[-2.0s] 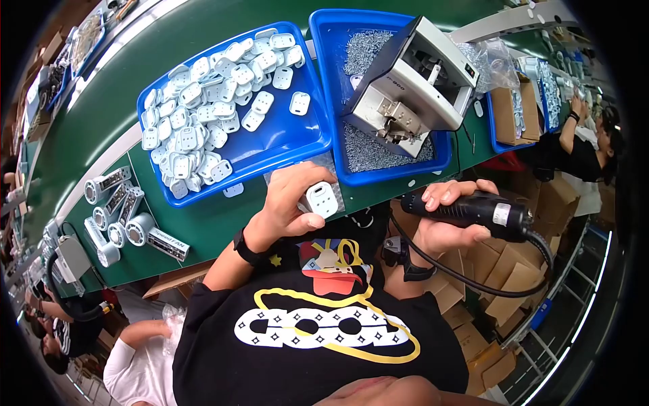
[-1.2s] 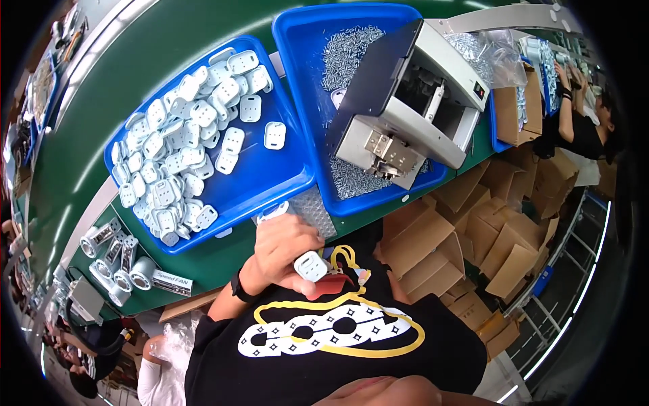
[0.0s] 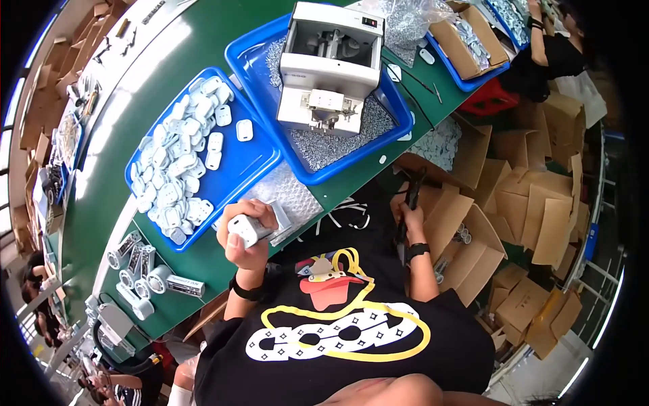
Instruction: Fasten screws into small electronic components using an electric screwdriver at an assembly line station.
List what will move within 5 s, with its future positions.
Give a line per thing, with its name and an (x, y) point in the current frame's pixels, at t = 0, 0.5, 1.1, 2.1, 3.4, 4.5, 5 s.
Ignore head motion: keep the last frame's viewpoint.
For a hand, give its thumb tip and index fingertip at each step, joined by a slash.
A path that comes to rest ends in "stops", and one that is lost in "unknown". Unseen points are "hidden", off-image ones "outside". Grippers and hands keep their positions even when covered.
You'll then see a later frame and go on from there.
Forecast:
black electric screwdriver: (414, 191) hidden hidden (393, 169) (263, 148) stops
clear plastic bag of screws: (408, 22) (408, 22) (408, 22) (408, 22) (396, 24) (513, 72) (486, 25)
pale blue handheld fan: (259, 224) (243, 206) (282, 212) (273, 208) (245, 234) stops
left hand: (231, 235)/(256, 213) (220, 221)/(254, 203) (292, 249)/(305, 215) (286, 214)/(277, 193) (277, 35)/(288, 18) (543, 26)/(533, 16) outside
right hand: (401, 202)/(399, 204) (404, 217)/(405, 219) (413, 211)/(415, 210) (381, 218)/(363, 130) (421, 17)/(428, 24) (499, 88)/(493, 74) (489, 87)/(485, 59)

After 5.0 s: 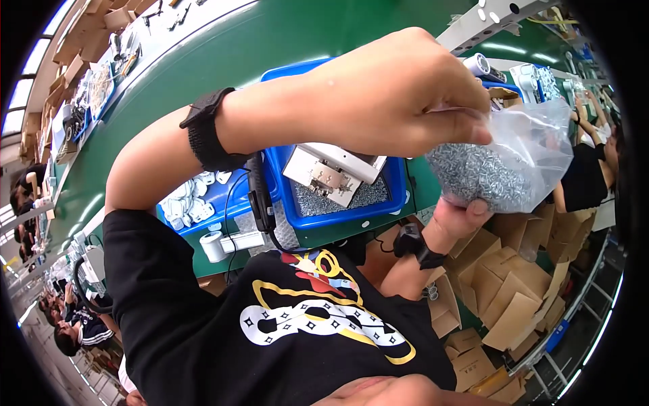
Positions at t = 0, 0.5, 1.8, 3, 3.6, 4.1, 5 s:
clear plastic bag of screws: (497, 162) (455, 158) (445, 140) (434, 155) (425, 160) (456, 111) (434, 71)
left hand: (483, 139)/(454, 125) (406, 135)/(390, 125) (398, 136)/(412, 96) (429, 126)/(435, 108) (486, 121)/(479, 118) (476, 58)/(479, 54) (195, 399)/(264, 399)
right hand: (477, 205)/(496, 164) (454, 203)/(503, 175) (473, 185)/(510, 168) (450, 194)/(447, 167) (435, 168)/(421, 141) (453, 149)/(451, 138) (279, 209)/(255, 206)

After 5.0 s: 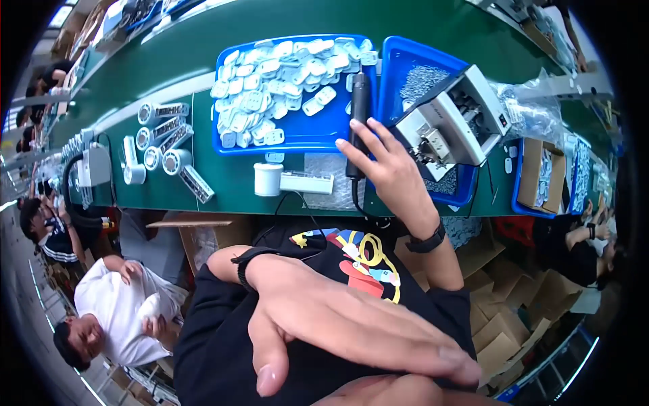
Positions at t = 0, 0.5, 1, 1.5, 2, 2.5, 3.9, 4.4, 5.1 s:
black electric screwdriver: (359, 124) (420, 152) (437, 207) (458, 203) (490, 161) (442, 227) (452, 258) (448, 219) (487, 248)
pale blue handheld fan: (290, 182) (290, 182) (277, 178) (333, 176) (353, 170) (349, 163) (351, 165) (361, 163) (344, 47)
left hand: (305, 386)/(455, 349) (281, 242)/(301, 209) (328, 199)/(338, 178) (343, 206)/(340, 177) (365, 219)/(373, 181) (375, 217)/(380, 177) (376, 219)/(382, 178) (373, 218)/(380, 176) (358, 130)/(373, 94)
right hand: (368, 162)/(349, 148) (454, 197)/(477, 149) (424, 215)/(451, 182) (473, 225)/(464, 178) (513, 236)/(508, 144) (481, 345)/(499, 223) (503, 353)/(533, 256) (473, 291)/(466, 235) (482, 283)/(473, 205)

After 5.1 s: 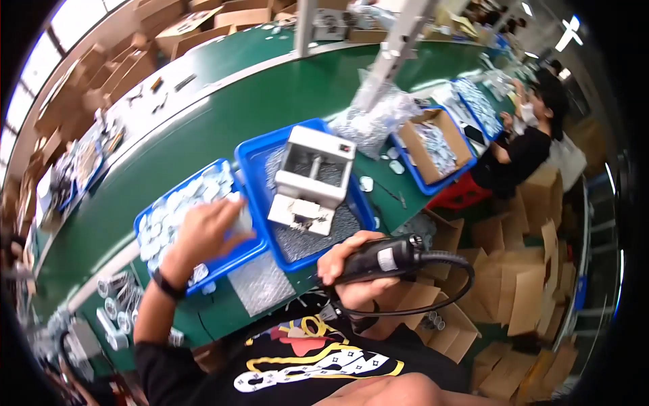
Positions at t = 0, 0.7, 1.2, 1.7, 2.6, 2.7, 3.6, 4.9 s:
black electric screwdriver: (377, 260) (292, 237) (256, 193) (267, 174) (294, 256) (298, 255) (291, 261) (319, 234)
pale blue handheld fan: (203, 182) (180, 132) stops
pale blue handheld fan: (157, 324) (157, 324) (157, 324) (157, 324) (155, 322) (154, 321) (248, 278) (253, 275)
small pale blue end cap: hidden hidden hidden hidden (282, 275) (286, 276) (267, 283) (273, 277)
left hand: (248, 237)/(241, 205) (215, 335)/(217, 327) (247, 377)/(252, 373) (205, 402)/(202, 399) (186, 342)/(170, 326) (186, 340)/(171, 324) (273, 292)/(272, 276) (262, 267)/(276, 269)
right hand: (400, 286)/(353, 235) (269, 256)/(280, 217) (239, 204)/(253, 177) (257, 198)/(267, 170) (269, 273)/(272, 210) (274, 275)/(277, 209) (268, 287)/(287, 248) (336, 242)/(333, 185)

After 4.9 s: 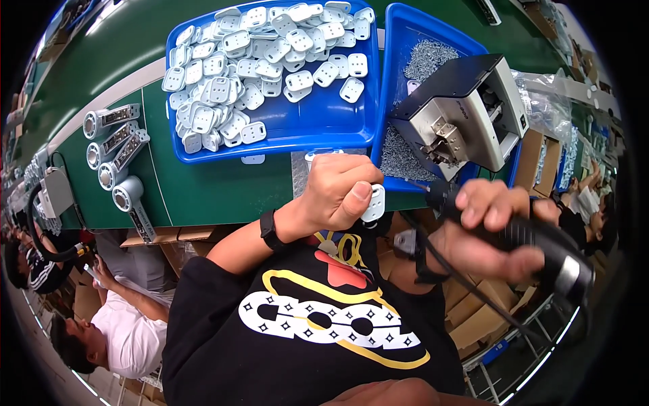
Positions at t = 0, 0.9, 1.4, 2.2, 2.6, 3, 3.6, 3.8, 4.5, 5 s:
black electric screwdriver: (507, 235) (487, 281) (485, 290) (503, 281) (338, 74) (350, 74) (364, 182) (379, 198) (523, 188) (486, 282)
pale blue handheld fan: (350, 188) (354, 187) (355, 189) (324, 173) outside outside stops
pale blue handheld fan: (133, 207) (133, 207) (133, 207) (133, 207) (136, 213) (139, 221) (147, 235) (238, 240) (358, 194) (357, 199)
small pale blue end cap: hidden hidden hidden hidden hidden hidden (333, 235) (331, 254) (371, 207) (379, 212)
left hand: (372, 187)/(373, 188) (380, 189)/(374, 189) (383, 188)/(376, 189) (398, 181)/(369, 182) outside (117, 144)/(106, 139) (160, 231)/(141, 221) (248, 251)/(252, 210) (379, 221)/(387, 189) (382, 230)/(390, 195)
right hand: (539, 286)/(550, 204) (508, 359)/(556, 273) (506, 365)/(549, 281) (516, 338)/(554, 260) (337, 99)/(362, 78) (343, 103)/(365, 71) (326, 245)/(329, 152) (326, 266)/(334, 167) (536, 215)/(540, 156) (508, 369)/(555, 286)

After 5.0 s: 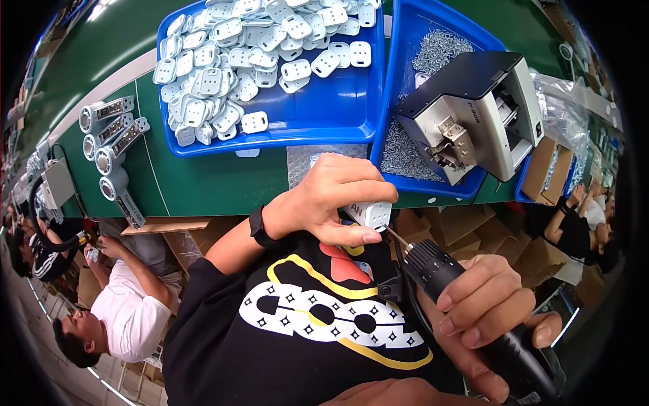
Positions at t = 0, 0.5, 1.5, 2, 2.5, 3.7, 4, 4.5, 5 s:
black electric screwdriver: (479, 315) (468, 304) (481, 291) (488, 307) (325, 31) (400, 208) (482, 244) (505, 282) (481, 320)
pale blue handheld fan: (355, 201) (356, 202) (361, 204) (352, 208) outside outside outside hidden hidden
pale blue handheld fan: (121, 198) (121, 198) (121, 198) (121, 198) (121, 198) (303, 203) (342, 187) (346, 186) (347, 186)
small pale blue end cap: hidden hidden hidden hidden hidden (339, 219) (362, 207) (371, 209) (374, 210)
left hand: (378, 236)/(390, 199) (375, 248)/(388, 200) (377, 256)/(392, 197) (377, 255)/(390, 199) outside (355, 250)/(346, 188) (365, 206)/(371, 192) (371, 194)/(377, 191) (373, 195)/(379, 191)
right hand: (483, 405)/(546, 337) (474, 400)/(542, 335) (501, 385)/(563, 320) (491, 392)/(545, 316) (327, 59)/(351, 25) (342, 221)/(387, 174) (435, 231)/(472, 191) (536, 304)/(566, 248) (500, 392)/(552, 329)

